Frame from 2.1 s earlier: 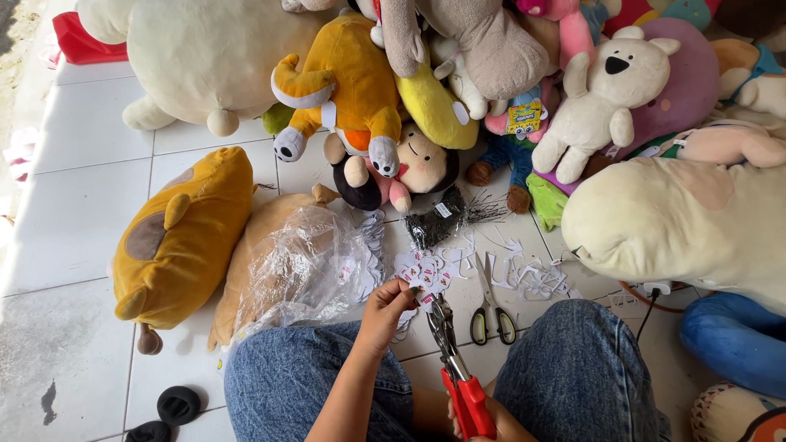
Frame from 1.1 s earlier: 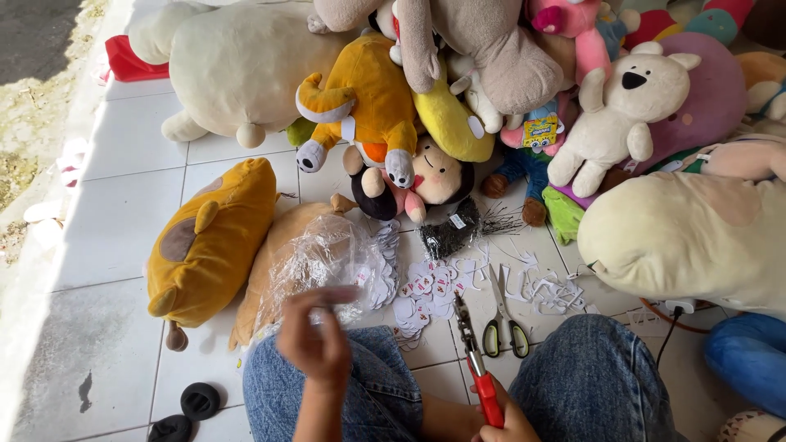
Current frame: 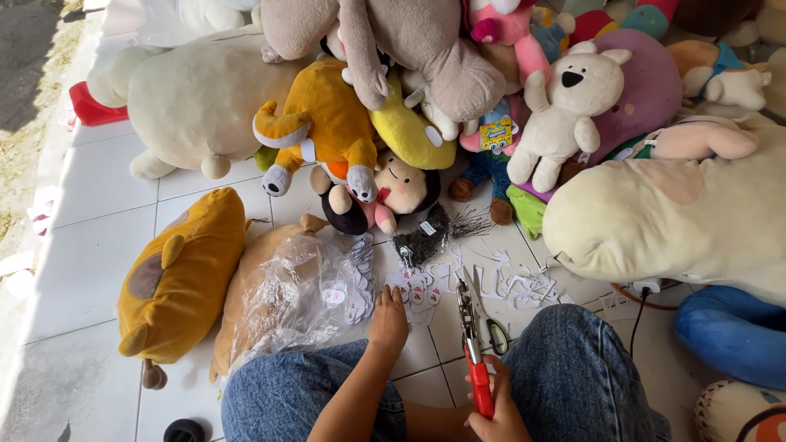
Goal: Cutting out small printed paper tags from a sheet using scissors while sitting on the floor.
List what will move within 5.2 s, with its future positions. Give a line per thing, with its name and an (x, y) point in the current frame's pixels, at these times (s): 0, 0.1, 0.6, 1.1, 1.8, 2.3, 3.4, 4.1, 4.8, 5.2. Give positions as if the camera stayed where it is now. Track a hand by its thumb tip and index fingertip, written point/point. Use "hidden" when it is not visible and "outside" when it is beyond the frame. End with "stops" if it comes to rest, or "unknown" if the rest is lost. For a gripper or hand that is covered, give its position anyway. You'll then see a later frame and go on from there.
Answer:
red-handled hole punch pliers: (473, 350) (467, 351) (464, 352) (463, 352) (464, 352) (464, 351) (461, 352) (457, 354) (450, 361) (447, 362)
small white printed paper tag: hidden hidden hidden hidden (409, 281) (398, 278) (391, 280) (403, 285) (415, 300) (415, 300)
left hand: (394, 316)/(395, 289) (395, 317)/(393, 285) (399, 314)/(402, 296) (393, 310)/(398, 302) (396, 292)/(404, 286) (400, 288)/(398, 295) (395, 290)/(395, 281) (401, 287)/(403, 290) (411, 291)/(406, 298) (410, 299)/(409, 302)
right hand: (474, 421)/(482, 357) (473, 421)/(478, 359) (475, 421)/(476, 360) (475, 420)/(474, 362) (471, 421)/(475, 361) (470, 422)/(474, 363) (470, 426)/(470, 366) (459, 419)/(451, 392) (457, 409)/(446, 400) (452, 409)/(444, 416)

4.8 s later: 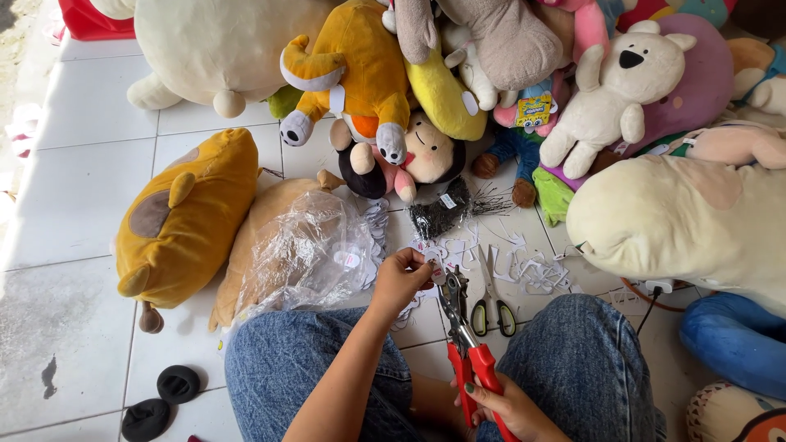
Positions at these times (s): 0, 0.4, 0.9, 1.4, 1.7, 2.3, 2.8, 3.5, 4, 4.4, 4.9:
right hand: (467, 385)/(453, 375) (464, 385)/(452, 390) (463, 383)/(456, 398) (461, 383)/(456, 397) (462, 383)/(456, 397) (463, 385)/(454, 395) (461, 385)/(454, 396) (462, 387)/(454, 393) (462, 387)/(458, 395) (464, 391)/(458, 388) (458, 392)/(452, 383)

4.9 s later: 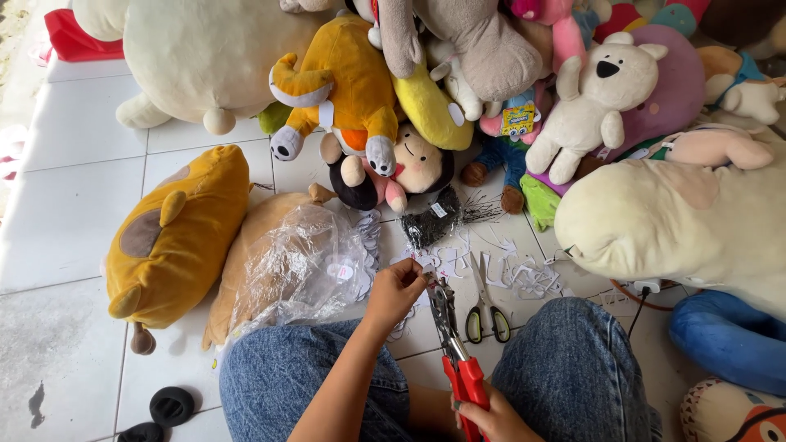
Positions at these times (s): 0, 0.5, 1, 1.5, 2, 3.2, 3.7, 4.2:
red-handled hole punch pliers: (453, 349) (432, 321) (435, 330) (440, 324) stops
black and green scissors: (484, 300) (484, 300) (484, 300) (490, 285) (492, 286) (476, 345) (477, 349) (485, 350)
small white printed paper tag: (427, 276) (415, 260) (421, 259) (415, 271) (418, 268) (458, 334) (460, 337) (465, 334)
left hand: (425, 276)/(421, 286) (409, 258)/(408, 264) (417, 267)/(412, 256) (412, 276)/(410, 282) (421, 280)/(410, 259) (464, 336)/(449, 313) (454, 327)/(450, 329) (458, 331)/(454, 332)
right hand: (455, 401)/(449, 392) (424, 368)/(457, 345) (441, 333)/(472, 317) (488, 304)/(502, 297) (467, 324)/(483, 303) (478, 361)/(461, 365) (480, 360)/(459, 361) (497, 390)/(460, 367)

